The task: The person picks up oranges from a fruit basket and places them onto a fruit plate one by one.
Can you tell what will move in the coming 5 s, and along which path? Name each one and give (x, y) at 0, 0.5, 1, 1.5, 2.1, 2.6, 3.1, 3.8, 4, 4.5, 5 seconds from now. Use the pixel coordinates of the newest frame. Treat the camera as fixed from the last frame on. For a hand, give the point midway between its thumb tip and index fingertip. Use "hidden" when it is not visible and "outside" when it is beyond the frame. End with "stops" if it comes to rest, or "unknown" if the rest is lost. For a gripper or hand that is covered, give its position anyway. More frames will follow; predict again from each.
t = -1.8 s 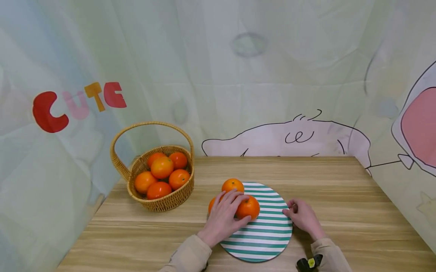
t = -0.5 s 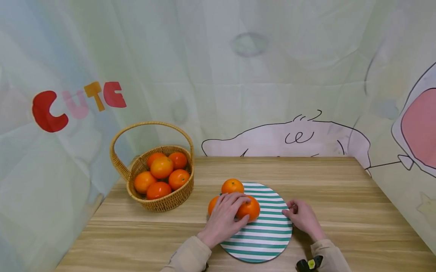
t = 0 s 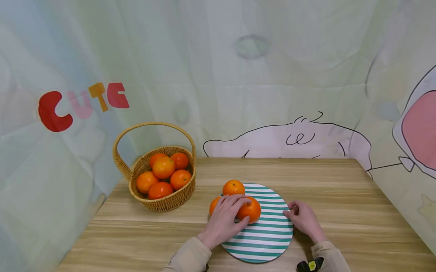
left hand: (241, 208) (238, 204) (225, 195) (201, 184) (172, 174) (160, 164) (161, 161) stops

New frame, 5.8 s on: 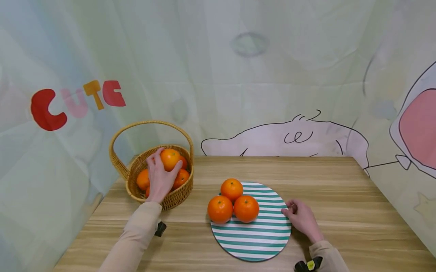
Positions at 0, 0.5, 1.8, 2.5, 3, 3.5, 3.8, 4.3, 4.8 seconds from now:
large yellowish orange: (170, 159) (176, 160) (191, 162) (199, 166) (202, 167) (205, 170) (208, 173) (212, 177) (214, 178)
left hand: (166, 154) (172, 154) (188, 157) (196, 161) (199, 163) (203, 166) (206, 169) (211, 173) (212, 175)

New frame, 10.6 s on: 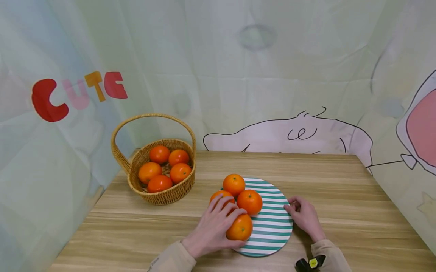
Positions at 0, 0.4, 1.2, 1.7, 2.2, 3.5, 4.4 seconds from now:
small orange: (181, 173) (181, 173) (181, 173) (182, 173) (182, 171) (185, 160) (222, 165)
left hand: (237, 225) (237, 223) (174, 166) (175, 171) (176, 170) (180, 157) (217, 162)

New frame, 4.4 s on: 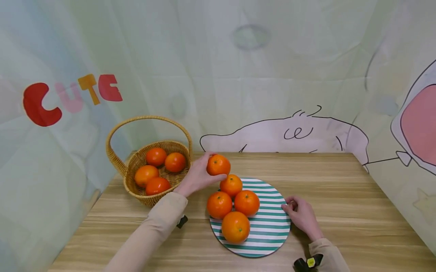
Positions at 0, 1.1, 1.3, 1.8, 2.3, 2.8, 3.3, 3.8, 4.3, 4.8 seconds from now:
small orange: (219, 166) (252, 170) (255, 173) (256, 180) (255, 181) stops
left hand: (214, 163) (245, 169) (248, 173) (250, 178) (249, 178) (247, 178) (243, 173) (203, 156) (177, 158) (174, 163)

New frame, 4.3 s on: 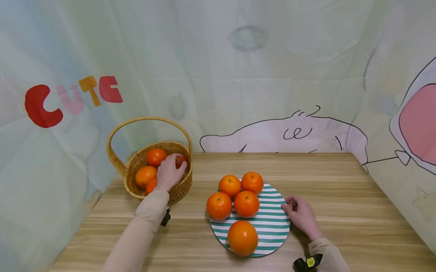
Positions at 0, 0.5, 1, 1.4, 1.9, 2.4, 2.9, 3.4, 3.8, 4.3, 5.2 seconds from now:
reddish orange: (178, 162) (176, 158) (176, 160) (176, 161) (176, 161) (177, 164) (178, 169) (174, 163) (180, 158) (193, 157) (218, 163)
left hand: (177, 159) (174, 164) (172, 163) (172, 162) (173, 162) (174, 164) (173, 167) (171, 161) (176, 154) (191, 153) (214, 160)

